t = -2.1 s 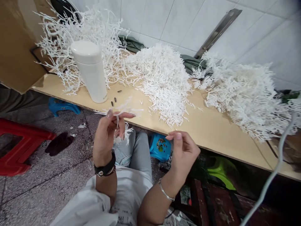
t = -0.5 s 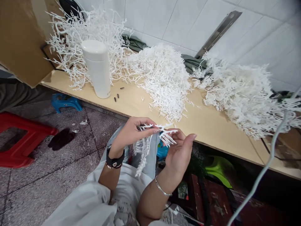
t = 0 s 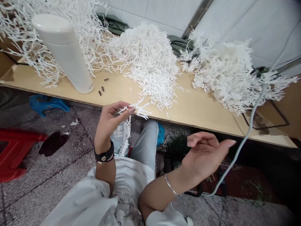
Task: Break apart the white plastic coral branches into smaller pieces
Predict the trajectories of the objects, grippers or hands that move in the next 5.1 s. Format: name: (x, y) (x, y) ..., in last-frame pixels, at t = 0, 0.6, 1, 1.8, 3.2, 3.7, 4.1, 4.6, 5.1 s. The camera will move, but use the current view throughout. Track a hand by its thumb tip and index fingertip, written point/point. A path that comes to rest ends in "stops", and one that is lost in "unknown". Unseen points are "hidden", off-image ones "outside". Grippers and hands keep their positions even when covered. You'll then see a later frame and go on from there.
white plastic coral branch: (129, 119) (120, 118) (124, 116) (119, 116) (108, 144) (79, 144) (71, 133) (76, 130) (71, 134)
small white coral sprig: hidden hidden hidden hidden (227, 150) (162, 103) hidden hidden hidden
left hand: (135, 111)/(132, 110) (124, 109)/(122, 109) (127, 106)/(124, 107) (122, 108)/(121, 107) (110, 111)/(103, 131) (64, 113)/(69, 142) (37, 91)/(51, 127) (45, 91)/(56, 122) (40, 92)/(53, 125)
right hand: (241, 143)/(197, 138) (241, 147)/(215, 151) (233, 141)/(210, 147) (179, 118)/(166, 122) (224, 146)/(200, 156) (168, 94)/(165, 114) (165, 97)/(171, 95) (175, 98)/(175, 99) (173, 98)/(170, 101)

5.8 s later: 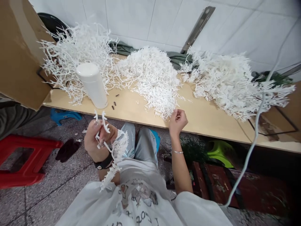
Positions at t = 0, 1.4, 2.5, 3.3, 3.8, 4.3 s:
white plastic coral branch: (110, 148) (104, 165) hidden (147, 115) (153, 119) (151, 122)
left hand: (97, 122)/(98, 141) (84, 137)/(90, 156) unknown
right hand: (176, 111)/(173, 113) (175, 109)/(173, 112) (174, 109)/(177, 105) (158, 102)/(151, 98) (158, 107)/(153, 99) (158, 101)/(156, 95)

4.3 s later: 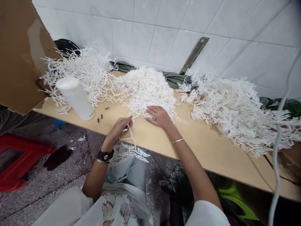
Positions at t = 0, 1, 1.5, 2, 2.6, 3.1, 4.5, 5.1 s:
white plastic coral branch: (130, 142) (132, 136) (132, 136) (132, 133) (116, 134) (128, 127) (122, 135) (125, 138)
left hand: (132, 115)/(130, 127) (126, 116)/(131, 121) (126, 117)/(128, 128) (132, 119)/(137, 123) (108, 117)/(110, 116) (118, 116)/(124, 121) (122, 127)/(123, 131) (129, 129)/(124, 138)
right hand: (147, 118)/(146, 111) (139, 111)/(140, 105) (127, 123)/(132, 128) (137, 109)/(138, 118) (136, 144)/(124, 132) (130, 120)/(135, 129) (127, 131)/(127, 130) (122, 136)/(125, 139)

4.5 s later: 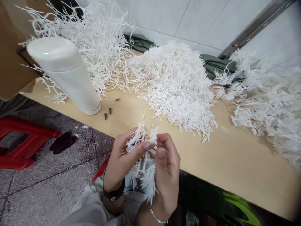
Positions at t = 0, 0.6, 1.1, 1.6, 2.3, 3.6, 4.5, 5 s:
white plastic coral branch: (145, 154) (150, 159) (156, 159) (138, 158) (132, 184) (128, 186) (131, 203) (126, 189)
left hand: (146, 140)/(147, 144) (158, 144)/(148, 158) (175, 164)/(161, 169) (141, 171)/(134, 178) (136, 211)/(122, 221) (137, 178)/(133, 187) (137, 186)/(134, 197) (133, 181)/(132, 178)
right hand: (156, 148)/(152, 143) (148, 159)/(147, 154) (168, 148)/(159, 153) (145, 156)/(145, 166) (143, 194)/(146, 212) (143, 189)/(144, 181) (192, 186)/(178, 190) (213, 142)/(217, 146)

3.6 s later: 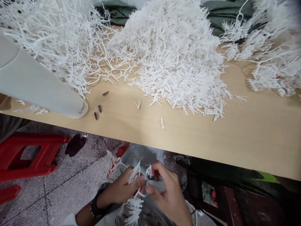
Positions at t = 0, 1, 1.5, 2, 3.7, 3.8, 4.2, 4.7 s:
white plastic coral branch: (135, 185) (143, 199) (135, 185) (132, 178) (157, 194) (159, 197) (135, 206) (139, 184)
left hand: (144, 174)/(143, 181) (146, 182)/(146, 191) (142, 177)/(141, 172) (127, 160)/(142, 157) unknown
right hand: (150, 190)/(152, 178) (206, 177)/(191, 182) (229, 120)/(235, 124) (135, 199)/(139, 195) (173, 162)/(177, 181) (174, 163)/(177, 183) outside (236, 119)/(236, 113)

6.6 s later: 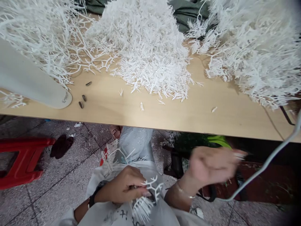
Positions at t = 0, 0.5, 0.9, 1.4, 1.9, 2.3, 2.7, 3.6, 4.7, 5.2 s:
white plastic coral branch: (145, 193) (129, 159) (127, 153) (132, 166) (127, 163) (129, 155) (131, 153) (131, 157) (129, 153) (135, 158)
left hand: (149, 184)/(135, 195) (130, 148)/(129, 145) (127, 151)/(127, 151) (129, 153)/(131, 155) (130, 160)/(127, 167) (130, 153)/(125, 160) (132, 152)/(126, 160) (134, 155)/(129, 162) (130, 149)/(127, 155) (135, 154)/(130, 161)
right hand: (233, 159)/(225, 179) (165, 133)/(164, 129) (130, 158)/(129, 156) (133, 154)/(140, 165) unknown

